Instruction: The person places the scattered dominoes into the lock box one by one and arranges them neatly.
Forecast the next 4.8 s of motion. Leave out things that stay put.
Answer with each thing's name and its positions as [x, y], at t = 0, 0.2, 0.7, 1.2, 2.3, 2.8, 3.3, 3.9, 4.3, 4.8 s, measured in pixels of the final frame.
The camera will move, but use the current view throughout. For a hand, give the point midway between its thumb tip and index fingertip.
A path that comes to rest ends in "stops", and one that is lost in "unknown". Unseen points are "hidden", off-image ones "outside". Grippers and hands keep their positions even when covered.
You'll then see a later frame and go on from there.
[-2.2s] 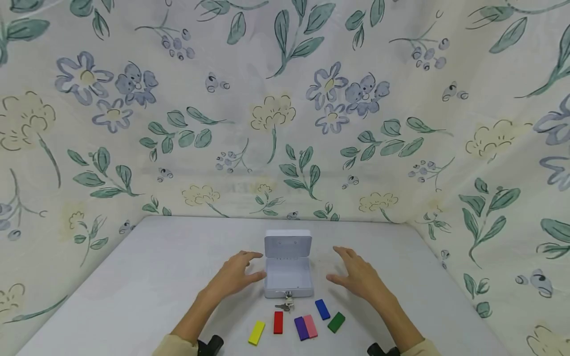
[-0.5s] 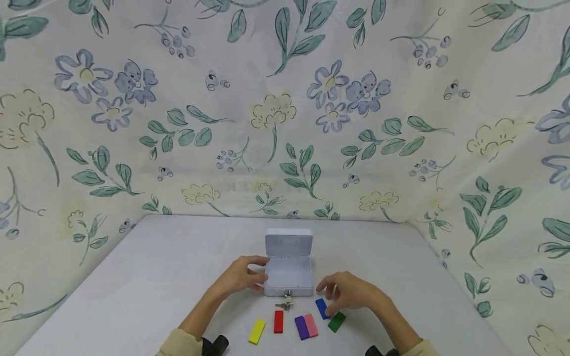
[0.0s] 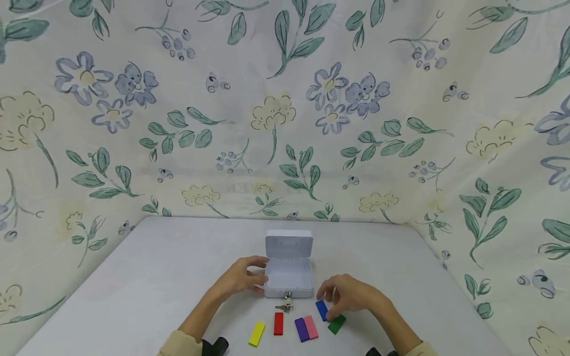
blue domino: [322, 311] [322, 310] [322, 308] [322, 306] [319, 288] [315, 281] [311, 277] [303, 273] [297, 273] [291, 274]
right hand: [315, 309] [316, 311] [315, 309] [315, 307] [312, 289] [308, 283] [304, 278] [297, 275] [292, 276] [285, 276]

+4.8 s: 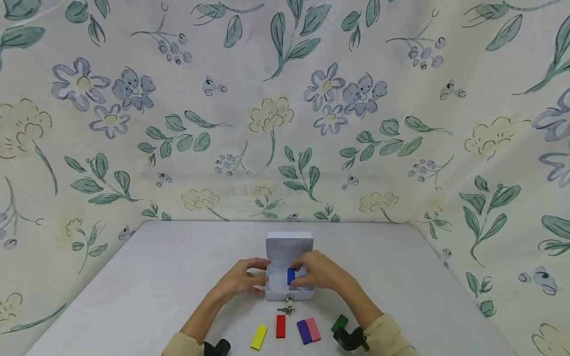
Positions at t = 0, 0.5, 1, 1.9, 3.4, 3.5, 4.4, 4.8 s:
blue domino: [291, 276] [283, 276] [278, 278] [274, 280] stops
right hand: [285, 279] [276, 278] [272, 280] [268, 282] [265, 281] [265, 281] [265, 278] [272, 276]

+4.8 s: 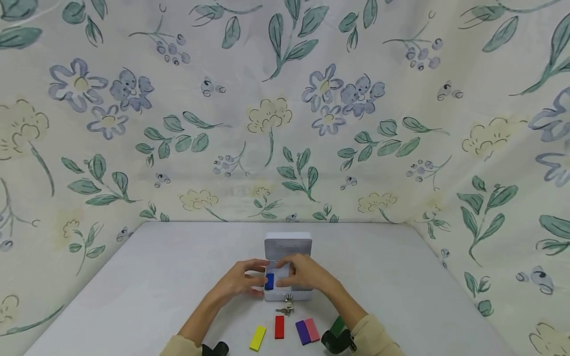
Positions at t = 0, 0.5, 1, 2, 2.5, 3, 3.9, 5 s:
right hand: [271, 277] [278, 278] [287, 280] [306, 290] [315, 297] [320, 305] [330, 315] [331, 325]

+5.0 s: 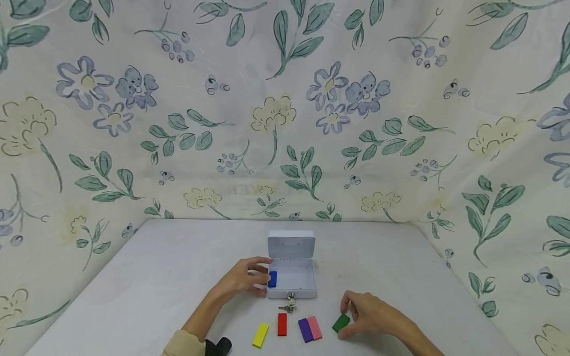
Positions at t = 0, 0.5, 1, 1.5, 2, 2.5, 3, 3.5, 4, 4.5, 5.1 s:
green domino: [341, 322] [340, 317] [339, 315] [339, 315] [340, 315] [339, 313] [336, 306] [333, 299] [327, 290] [320, 286] [310, 278]
right hand: [336, 325] [332, 318] [333, 317] [334, 317] [334, 318] [333, 315] [331, 308] [327, 301] [322, 293] [315, 289] [305, 281]

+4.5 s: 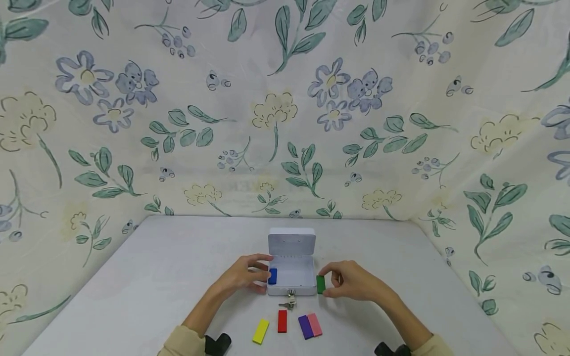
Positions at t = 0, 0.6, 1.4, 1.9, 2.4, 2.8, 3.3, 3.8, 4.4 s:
green domino: [321, 284] [311, 275] [296, 270] [288, 268] [282, 272] [281, 274] stops
right hand: [315, 286] [305, 278] [291, 272] [283, 271] [277, 274] stops

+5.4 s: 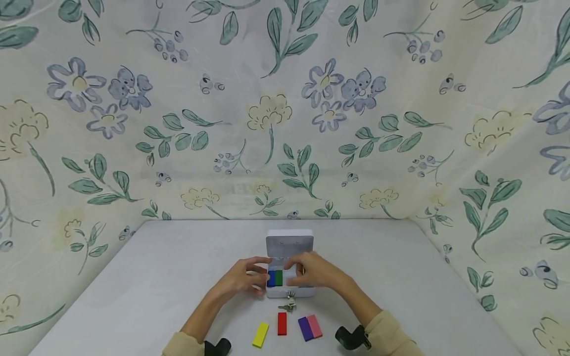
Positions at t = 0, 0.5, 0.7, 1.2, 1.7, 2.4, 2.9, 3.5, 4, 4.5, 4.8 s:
right hand: [280, 278] [290, 284] [294, 287] [303, 297] [308, 308] [310, 325] stops

